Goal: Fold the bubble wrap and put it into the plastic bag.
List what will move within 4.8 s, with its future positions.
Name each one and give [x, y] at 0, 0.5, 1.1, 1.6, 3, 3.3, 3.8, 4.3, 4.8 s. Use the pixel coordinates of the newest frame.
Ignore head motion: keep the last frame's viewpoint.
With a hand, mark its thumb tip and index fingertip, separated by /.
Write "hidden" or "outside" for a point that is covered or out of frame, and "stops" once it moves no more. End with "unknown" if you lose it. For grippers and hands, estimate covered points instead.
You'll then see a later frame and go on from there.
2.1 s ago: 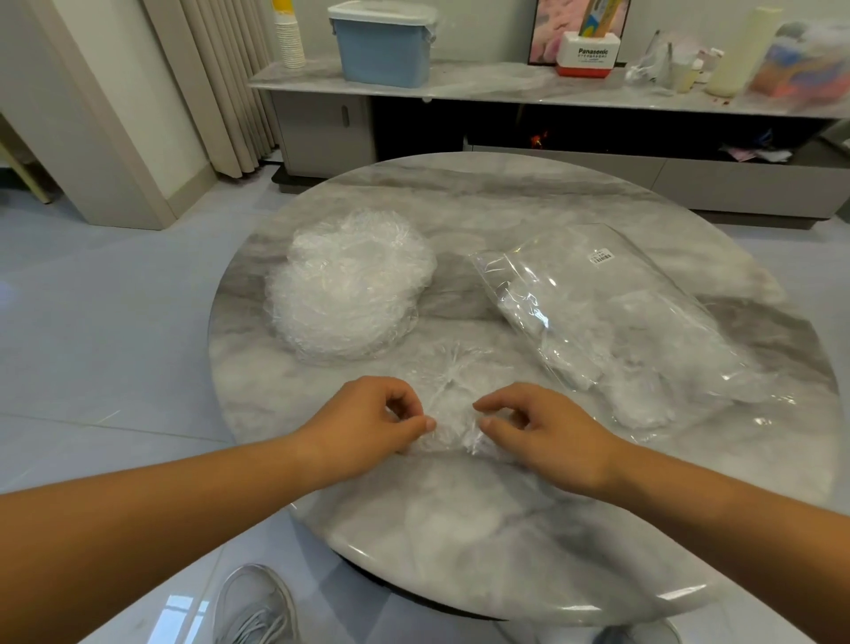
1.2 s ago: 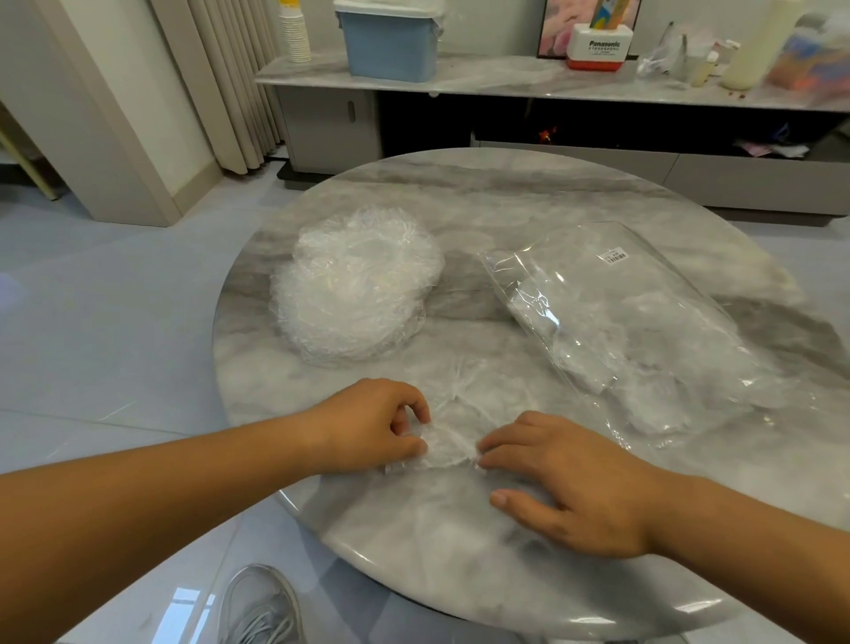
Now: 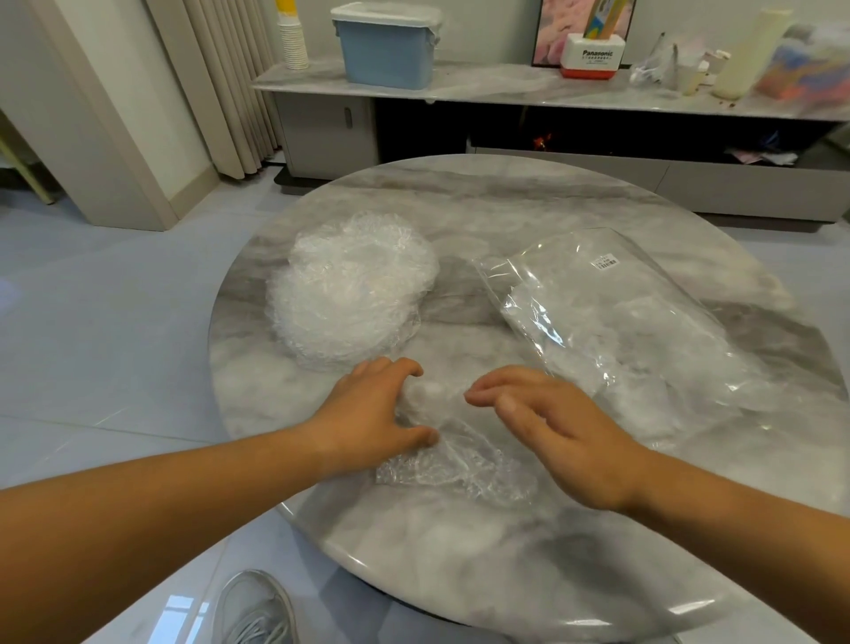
clear plastic wrap piece: [454, 449] [441, 466] [438, 496] [420, 483] [448, 503] [464, 498] [468, 436] [487, 435] [470, 445]
left hand: [443, 434]/[424, 367] [426, 479]/[431, 391] [444, 466]/[401, 426] [434, 450]/[396, 440] [475, 465]/[478, 425] [465, 468]/[458, 447] [465, 416]/[454, 405] [474, 428]/[470, 413] [461, 386]/[480, 412]
right hand: [493, 399]/[466, 404] [487, 535]/[467, 483] [484, 515]/[464, 475] [455, 542]/[444, 510] [496, 572]/[475, 526] [510, 529]/[483, 463] [526, 392]/[483, 401] [529, 384]/[494, 389] [516, 507]/[488, 457]

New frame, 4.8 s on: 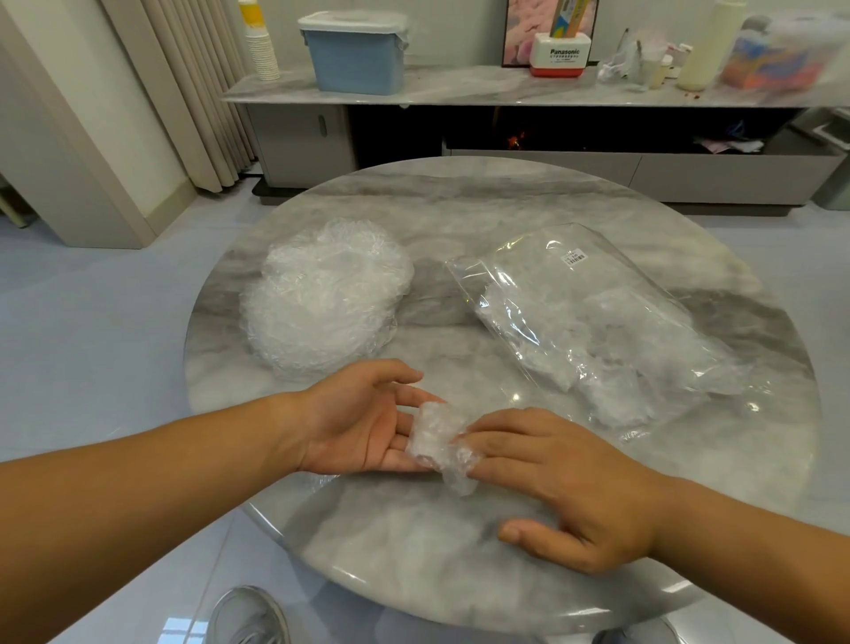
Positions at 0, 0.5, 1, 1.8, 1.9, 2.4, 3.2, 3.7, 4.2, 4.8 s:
clear plastic wrap piece: [444, 446] [452, 450] [494, 436] [714, 409] [701, 421] [719, 447] [635, 353] [591, 324] hidden hidden
clear plastic bag with label: [591, 325] [591, 325] [591, 325] [594, 326] [591, 326] [595, 326] [585, 316] [566, 314] [564, 314] [574, 327]
left hand: [433, 388]/[455, 413] [442, 448]/[453, 416] [486, 436]/[483, 411] [672, 458]/[665, 449] [685, 470]/[666, 446] [676, 476]/[638, 386] [671, 477]/[649, 383] [651, 473]/[634, 378] [654, 470]/[635, 379] [613, 439]/[613, 377]
right hand: [489, 505]/[462, 456] [466, 400]/[477, 397] [490, 429]/[499, 405] [706, 422]/[714, 421] [702, 436]/[712, 436] [765, 373]/[700, 432] [754, 309]/[634, 350] [708, 278]/[620, 313] [715, 287]/[609, 319] [702, 322]/[671, 361]

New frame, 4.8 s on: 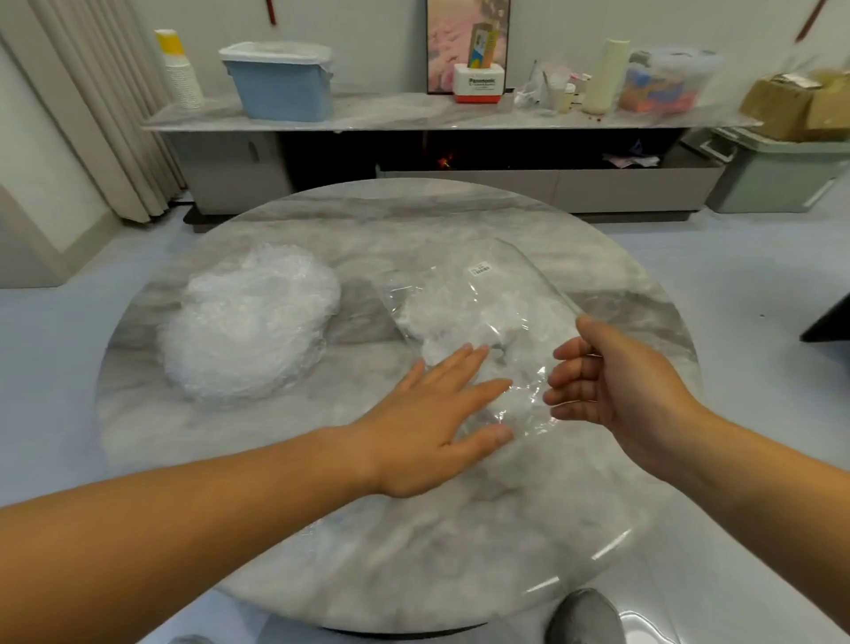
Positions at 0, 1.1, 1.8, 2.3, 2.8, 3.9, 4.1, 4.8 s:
clear plastic wrap piece: hidden [303, 343] [333, 450] [327, 449] [327, 435] [333, 428] [334, 428] [337, 433]
clear plastic bag with label: [486, 332] [512, 335] stops
left hand: [504, 430]/[509, 375] [318, 431]/[310, 410] [325, 553]/[325, 504] [315, 577]/[326, 523] [323, 499]/[321, 494] [316, 446]/[301, 434] [311, 440]/[285, 428] [312, 441]/[285, 419]
right hand: [574, 318]/[554, 355] [386, 357]/[389, 388] [384, 522]/[379, 525] [361, 530]/[369, 541] [362, 498]/[359, 526] [346, 496]/[337, 483] [355, 495]/[348, 488] [354, 396]/[347, 407]

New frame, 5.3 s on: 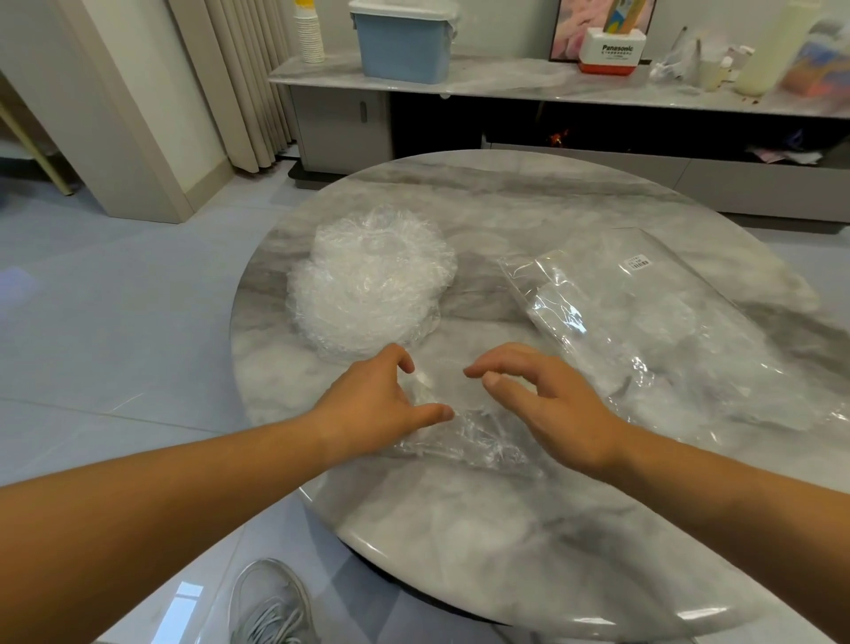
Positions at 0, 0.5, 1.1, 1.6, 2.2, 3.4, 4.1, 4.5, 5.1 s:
clear plastic wrap piece: [462, 425] [459, 439] [440, 449] [437, 443] [457, 458] [485, 414] [484, 438] [490, 443] [546, 436]
left hand: [459, 412]/[417, 369] [456, 415]/[422, 377] [450, 437]/[410, 397] [460, 411]/[432, 415] [438, 430]/[473, 416] [482, 414]/[468, 405] [469, 400]/[488, 424] [486, 442]/[486, 420] [542, 436]/[537, 391]
right hand: [481, 373]/[463, 377] [495, 506]/[480, 483] [469, 470]/[456, 450] [472, 508]/[454, 469] [486, 509]/[455, 459] [549, 393]/[505, 398] [535, 486]/[504, 431] [532, 473]/[512, 419] [571, 400]/[548, 432]

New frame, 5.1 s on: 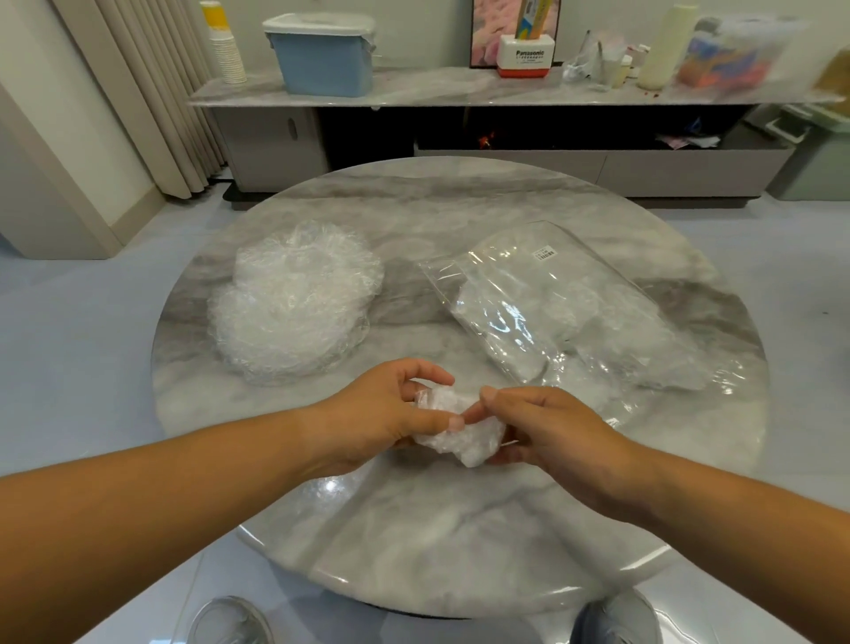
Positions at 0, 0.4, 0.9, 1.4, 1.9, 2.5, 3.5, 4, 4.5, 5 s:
clear plastic wrap piece: [462, 428] [684, 348] [678, 420] [627, 356] [560, 315] hidden hidden hidden hidden hidden
clear plastic wrap piece: hidden hidden hidden hidden hidden hidden hidden [300, 279] [356, 325] [407, 413]
clear plastic bag with label: [567, 320] [564, 317] [568, 318] [558, 311] [537, 310] [535, 311] [548, 313] stops
left hand: [459, 429]/[455, 386] [591, 391]/[584, 403] [635, 475]/[607, 383] [651, 474]/[628, 370] [636, 468]/[619, 372] [618, 476]/[614, 379] [394, 317]/[380, 297] [338, 282]/[315, 324] [375, 396]/[356, 374] [392, 513]/[400, 455]
right hand: [478, 391]/[462, 424] [758, 289]/[696, 334] [752, 356]/[685, 417] [720, 315]/[619, 353] [680, 257]/[577, 305] [697, 267]/[591, 304] [502, 334]/[485, 369] [406, 355]/[448, 384] [454, 357]/[441, 364] [444, 517]/[444, 489]

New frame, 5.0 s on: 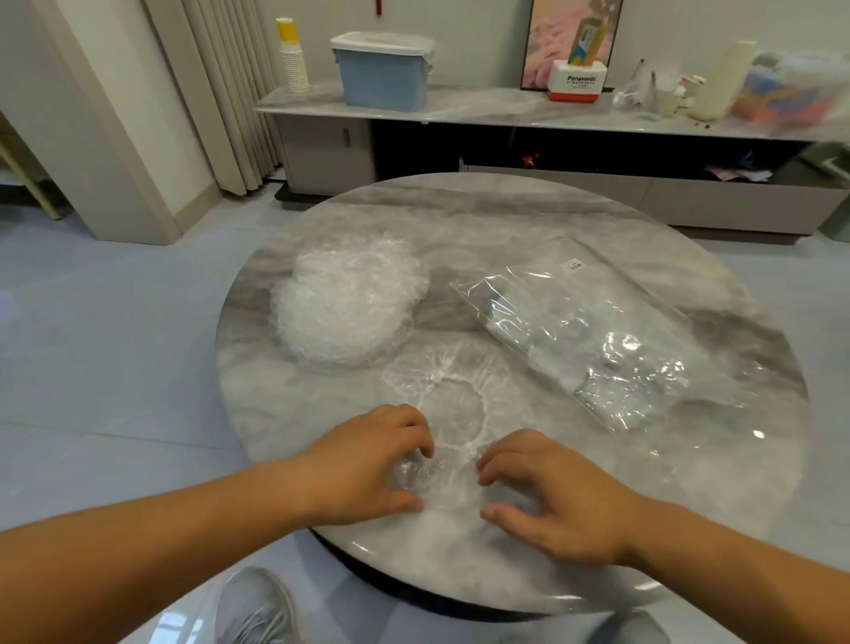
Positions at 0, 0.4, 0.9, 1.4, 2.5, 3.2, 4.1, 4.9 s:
clear plastic wrap piece: [449, 412] [452, 409] [452, 407] [452, 407] [441, 407] [438, 431] [422, 444] [431, 465]
left hand: [429, 503]/[438, 450] [428, 488]/[430, 482] [429, 460]/[430, 466] [439, 478]/[431, 452] [420, 409]/[400, 370] [431, 432]/[403, 389] [428, 439]/[410, 384] [420, 452]/[386, 416]
right hand: [480, 511]/[479, 487] [471, 509]/[470, 481] [460, 513]/[464, 496] [475, 466]/[484, 472] [477, 430]/[459, 433] [460, 493]/[452, 485] [465, 462]/[446, 444] [463, 491]/[444, 447]

